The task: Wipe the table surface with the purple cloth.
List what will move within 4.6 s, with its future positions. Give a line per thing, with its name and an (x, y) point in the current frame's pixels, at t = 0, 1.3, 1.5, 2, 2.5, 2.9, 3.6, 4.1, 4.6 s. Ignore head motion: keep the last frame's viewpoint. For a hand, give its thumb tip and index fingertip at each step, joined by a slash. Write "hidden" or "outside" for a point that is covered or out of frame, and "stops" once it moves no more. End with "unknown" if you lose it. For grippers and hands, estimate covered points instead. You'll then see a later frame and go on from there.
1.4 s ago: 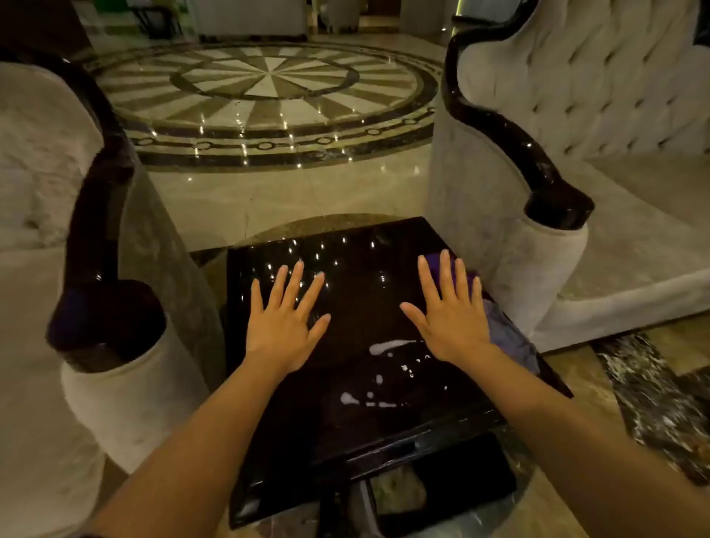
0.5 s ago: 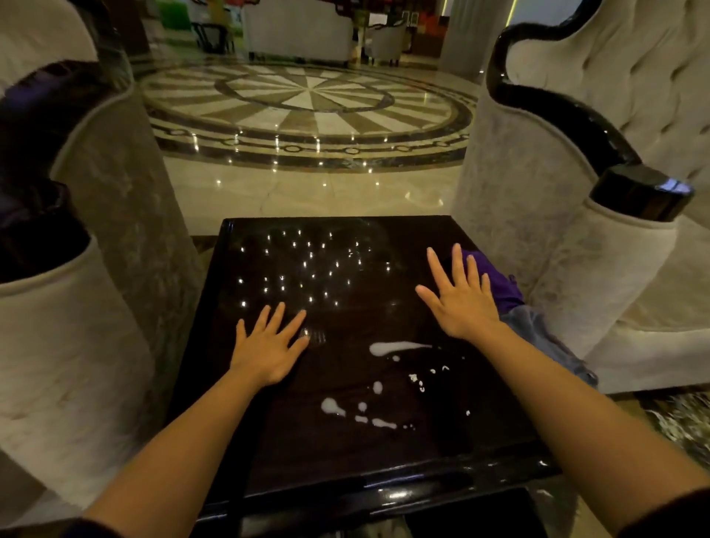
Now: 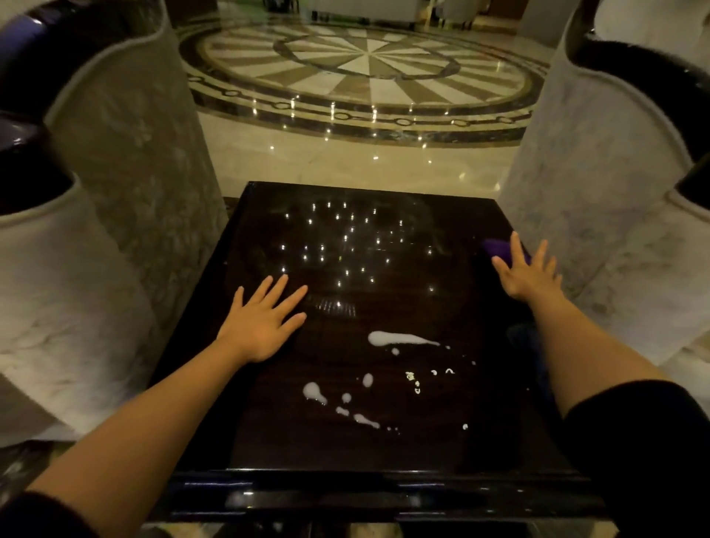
purple cloth: (506, 255) (379, 307) (356, 327) (308, 412) (377, 507) outside (458, 357) (446, 411) outside
left hand: (302, 312)/(303, 281) (295, 314)/(295, 286) (287, 321)/(290, 292) (276, 346)/(278, 312) (304, 370)/(303, 330) (308, 374)/(307, 334) stops
right hand: (493, 257)/(515, 235) (376, 316)/(373, 288) (355, 329)/(351, 299) (331, 395)/(313, 365) (399, 462)/(372, 428) (450, 500)/(430, 468) (460, 344)/(460, 320) (454, 393)/(441, 368) (410, 525)/(402, 482)

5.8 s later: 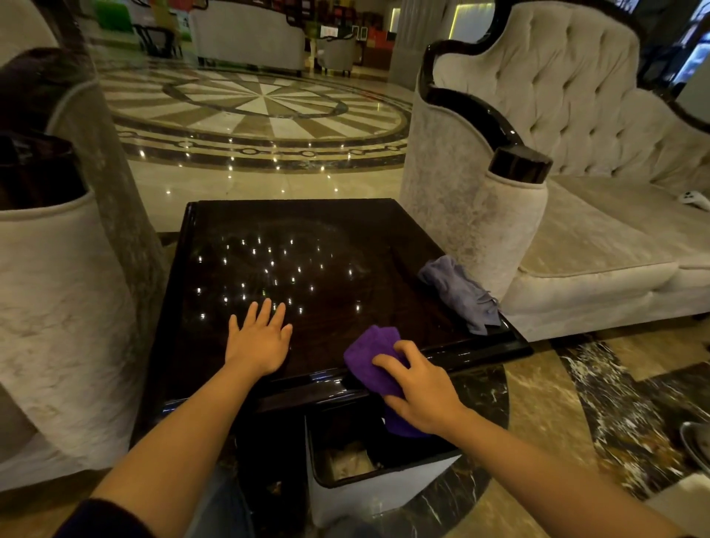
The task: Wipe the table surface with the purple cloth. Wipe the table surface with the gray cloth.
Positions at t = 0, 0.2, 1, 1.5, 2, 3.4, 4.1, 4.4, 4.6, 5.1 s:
purple cloth: (383, 368) (382, 353) (417, 245) (408, 225) (398, 237) (408, 240) stops
gray cloth: (459, 292) (459, 292) (459, 292) (459, 292) (459, 292) (459, 292) (459, 254) (419, 216) (362, 201) (339, 237)
left hand: (288, 322)/(279, 300) (288, 314)/(278, 292) (290, 283)/(284, 264) (285, 276)/(279, 258) (284, 277)/(279, 258) (283, 276)/(277, 256) (279, 274)/(273, 253) (268, 283)/(262, 260) (259, 288)/(253, 266) (253, 300)/(248, 279)
right hand: (381, 395)/(373, 355) (367, 377)/(370, 330) (410, 252)/(406, 219) (407, 223)/(402, 209) (393, 243)/(392, 229) (418, 253)/(426, 231) (440, 282)/(438, 265) (414, 251)/(417, 230) (354, 237)/(352, 215) (313, 259)/(310, 247)

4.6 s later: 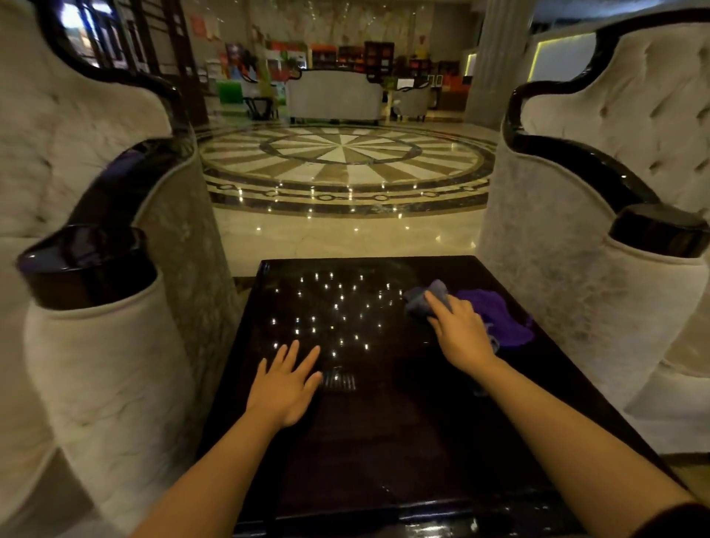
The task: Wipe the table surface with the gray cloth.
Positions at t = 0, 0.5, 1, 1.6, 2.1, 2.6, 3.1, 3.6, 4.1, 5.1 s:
gray cloth: (444, 314) (418, 336) (405, 366) (399, 451) (437, 417) (450, 339) (462, 362) (470, 445) outside (552, 386)
left hand: (317, 370)/(313, 341) (310, 383)/(307, 355) (309, 383)/(305, 355) (309, 384)/(306, 355) (309, 383)/(305, 354) (308, 382)/(305, 355) (309, 383)/(306, 355) (309, 382)/(305, 356) (309, 402)/(306, 372) (364, 380)/(359, 350)
right hand: (428, 316)/(425, 289) (378, 334)/(375, 317) (360, 379)/(347, 362) (364, 485)/(337, 467) (434, 427)/(412, 423) (432, 335)/(422, 317) (438, 359)/(427, 344) (444, 450)/(422, 426) outside (528, 364)/(535, 337)

